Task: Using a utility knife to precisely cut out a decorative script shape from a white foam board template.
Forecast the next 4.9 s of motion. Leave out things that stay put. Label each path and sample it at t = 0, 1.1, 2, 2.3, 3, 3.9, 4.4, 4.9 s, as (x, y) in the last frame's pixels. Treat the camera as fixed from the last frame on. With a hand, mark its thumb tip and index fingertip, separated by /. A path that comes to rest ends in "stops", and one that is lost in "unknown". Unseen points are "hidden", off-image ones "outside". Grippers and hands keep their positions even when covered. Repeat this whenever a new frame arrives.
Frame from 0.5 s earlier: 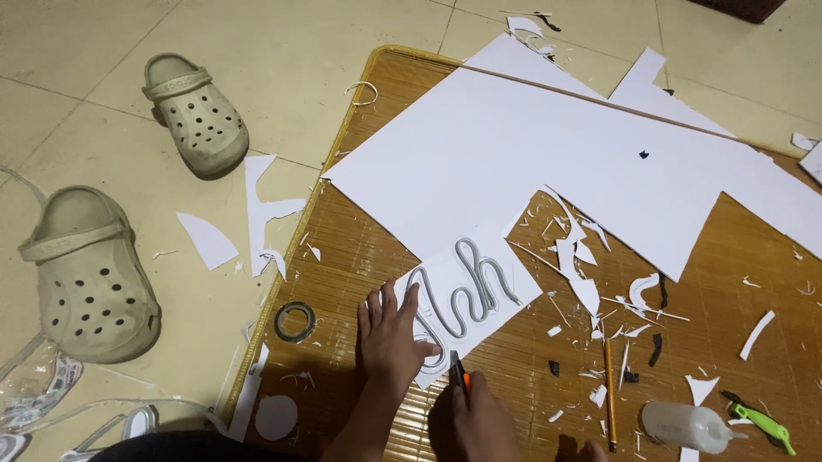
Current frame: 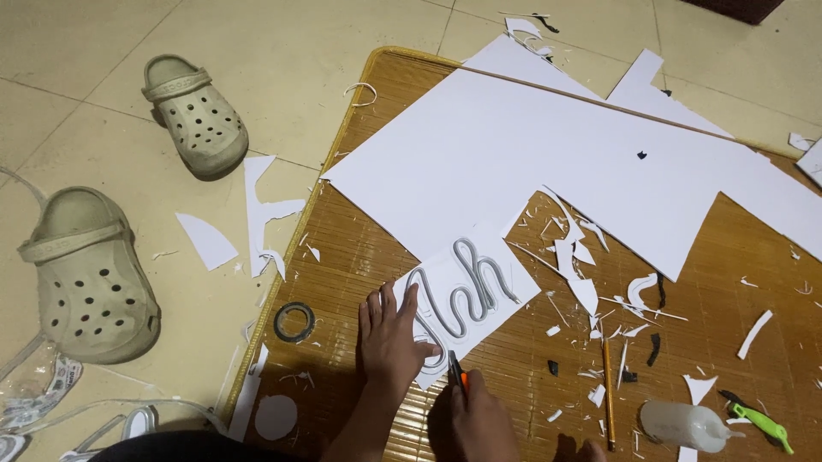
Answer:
right hand: (458, 392)/(462, 390) (460, 398)/(466, 386) (453, 395)/(458, 400) (449, 395)/(449, 405) (450, 395)/(446, 412) (450, 402)/(447, 409) (448, 402)/(443, 409) (463, 401)/(458, 401)

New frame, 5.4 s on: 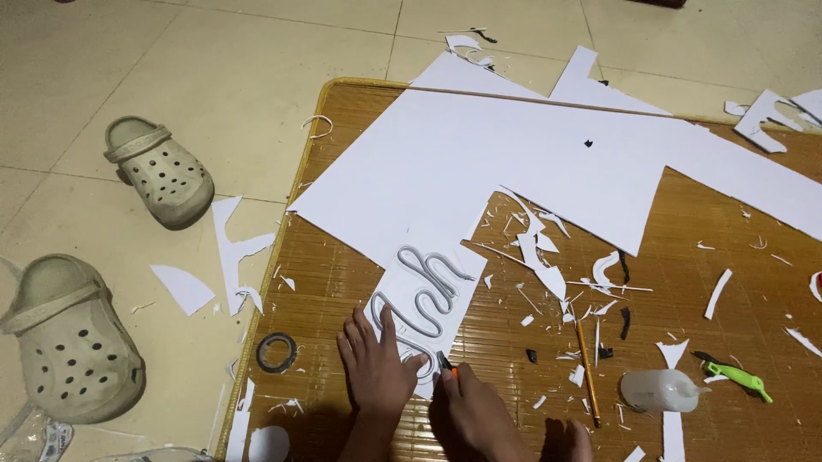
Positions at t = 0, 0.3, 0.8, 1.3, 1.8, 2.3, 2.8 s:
small white foam board with script lettering: (419, 308) (421, 308) (420, 309) (421, 311) (420, 312) (424, 312) (456, 335)
orange and black utility knife: (447, 371) (444, 371) (442, 366) (449, 372) (445, 379) (453, 389) (465, 392)
left hand: (423, 356)/(381, 309) (422, 356)/(381, 310) (422, 354)/(380, 310) (422, 355)/(379, 310) (422, 357)/(379, 312) (426, 357)/(385, 310) (418, 386)/(402, 299)
right hand: (448, 371)/(450, 391) (447, 374)/(450, 390) (449, 378)/(454, 377) (451, 376)/(455, 386) (448, 387)/(451, 397) (456, 399)/(449, 409) (463, 416)/(470, 398)

